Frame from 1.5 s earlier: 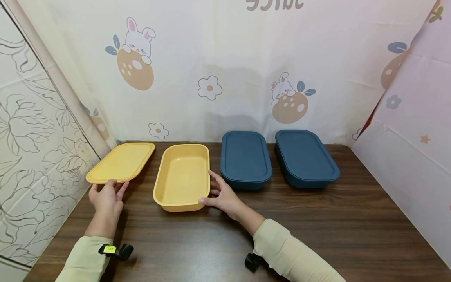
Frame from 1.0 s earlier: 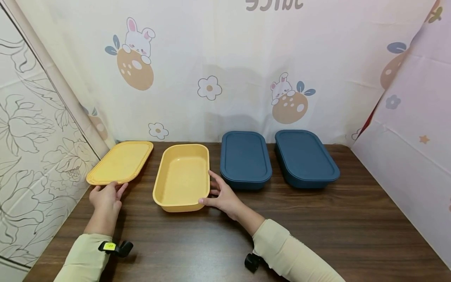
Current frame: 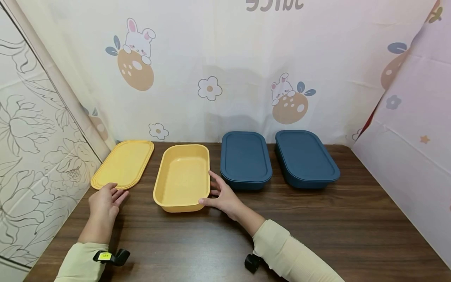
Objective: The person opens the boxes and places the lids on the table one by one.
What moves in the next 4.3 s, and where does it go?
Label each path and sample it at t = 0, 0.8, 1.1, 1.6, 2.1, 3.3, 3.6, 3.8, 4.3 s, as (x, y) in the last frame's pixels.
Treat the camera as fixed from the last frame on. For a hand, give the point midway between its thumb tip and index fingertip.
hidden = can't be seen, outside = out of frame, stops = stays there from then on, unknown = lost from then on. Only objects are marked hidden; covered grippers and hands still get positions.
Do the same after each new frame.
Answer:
yellow plastic box: (183, 178) (183, 178) (183, 178) (183, 178) (182, 178) (182, 177) (180, 177) (178, 176) (173, 174)
left hand: (116, 184) (134, 178) (140, 178) (153, 184) (164, 189) (165, 192) (162, 190) (161, 190) (156, 188)
right hand: (211, 185) (211, 185) (211, 185) (211, 185) (210, 185) (209, 186) (206, 184) (204, 183) (199, 182)

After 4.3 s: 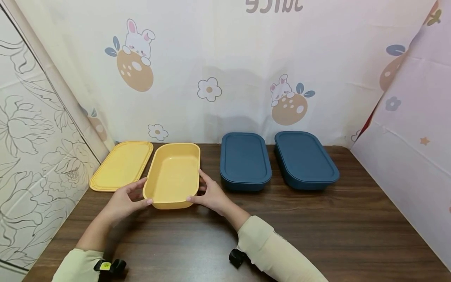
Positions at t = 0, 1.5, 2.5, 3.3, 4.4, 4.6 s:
yellow plastic box: (173, 175) (167, 170) (162, 164) (160, 162) stops
left hand: (156, 189) (148, 182) (144, 176) (141, 173) stops
right hand: (198, 183) (190, 176) (185, 171) (182, 168) stops

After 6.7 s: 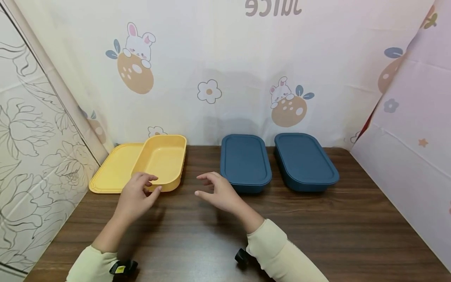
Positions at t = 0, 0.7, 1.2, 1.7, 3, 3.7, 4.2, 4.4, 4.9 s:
left hand: (164, 185) (186, 185) (196, 185) (202, 184) (216, 188) (223, 184) (227, 177) (228, 174) (231, 171)
right hand: (202, 187) (216, 185) (224, 183) (233, 183) (264, 180) (275, 178) (277, 175) stops

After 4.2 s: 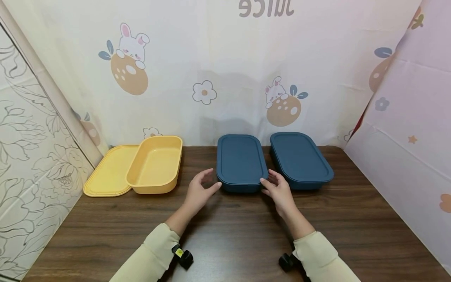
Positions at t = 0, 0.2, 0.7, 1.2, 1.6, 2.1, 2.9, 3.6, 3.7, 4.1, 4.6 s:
dark blue box with lid: (242, 163) (242, 163) (242, 162) (242, 162) (241, 163) (243, 163) (245, 164) (246, 167) (246, 167) (247, 169) (248, 170)
left hand: (223, 177) (225, 174) (227, 171) (228, 172) (228, 172) (230, 173) (232, 175) (233, 179) (233, 180) (234, 181) (234, 184)
right hand: (273, 174) (273, 173) (271, 172) (271, 172) (271, 172) (272, 173) (275, 175) (277, 178) (277, 178) (278, 180) (279, 182)

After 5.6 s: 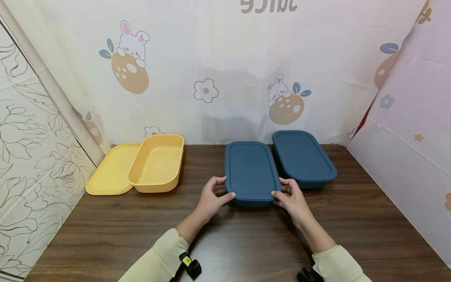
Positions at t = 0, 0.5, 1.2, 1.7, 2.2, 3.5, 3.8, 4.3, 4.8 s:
dark blue box with lid: (252, 173) (252, 174) (252, 174) (252, 174) (253, 174) (253, 179) (253, 182) stops
left hand: (238, 188) (238, 189) (237, 184) (238, 176) (238, 176) (238, 182) (238, 184) stops
right hand: (284, 186) (284, 187) (283, 181) (281, 177) (281, 179) (283, 184) (283, 187) stops

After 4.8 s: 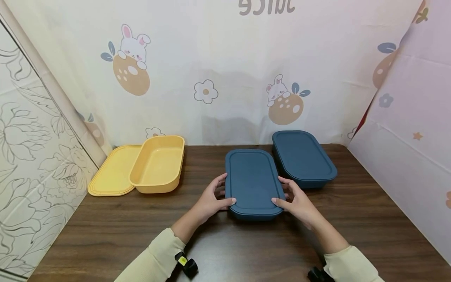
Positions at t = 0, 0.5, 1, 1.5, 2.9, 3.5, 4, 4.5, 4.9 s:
left hand: (238, 187) (237, 185) (240, 182) (248, 191) (246, 213) (246, 212) stops
right hand: (284, 188) (286, 195) (285, 200) stops

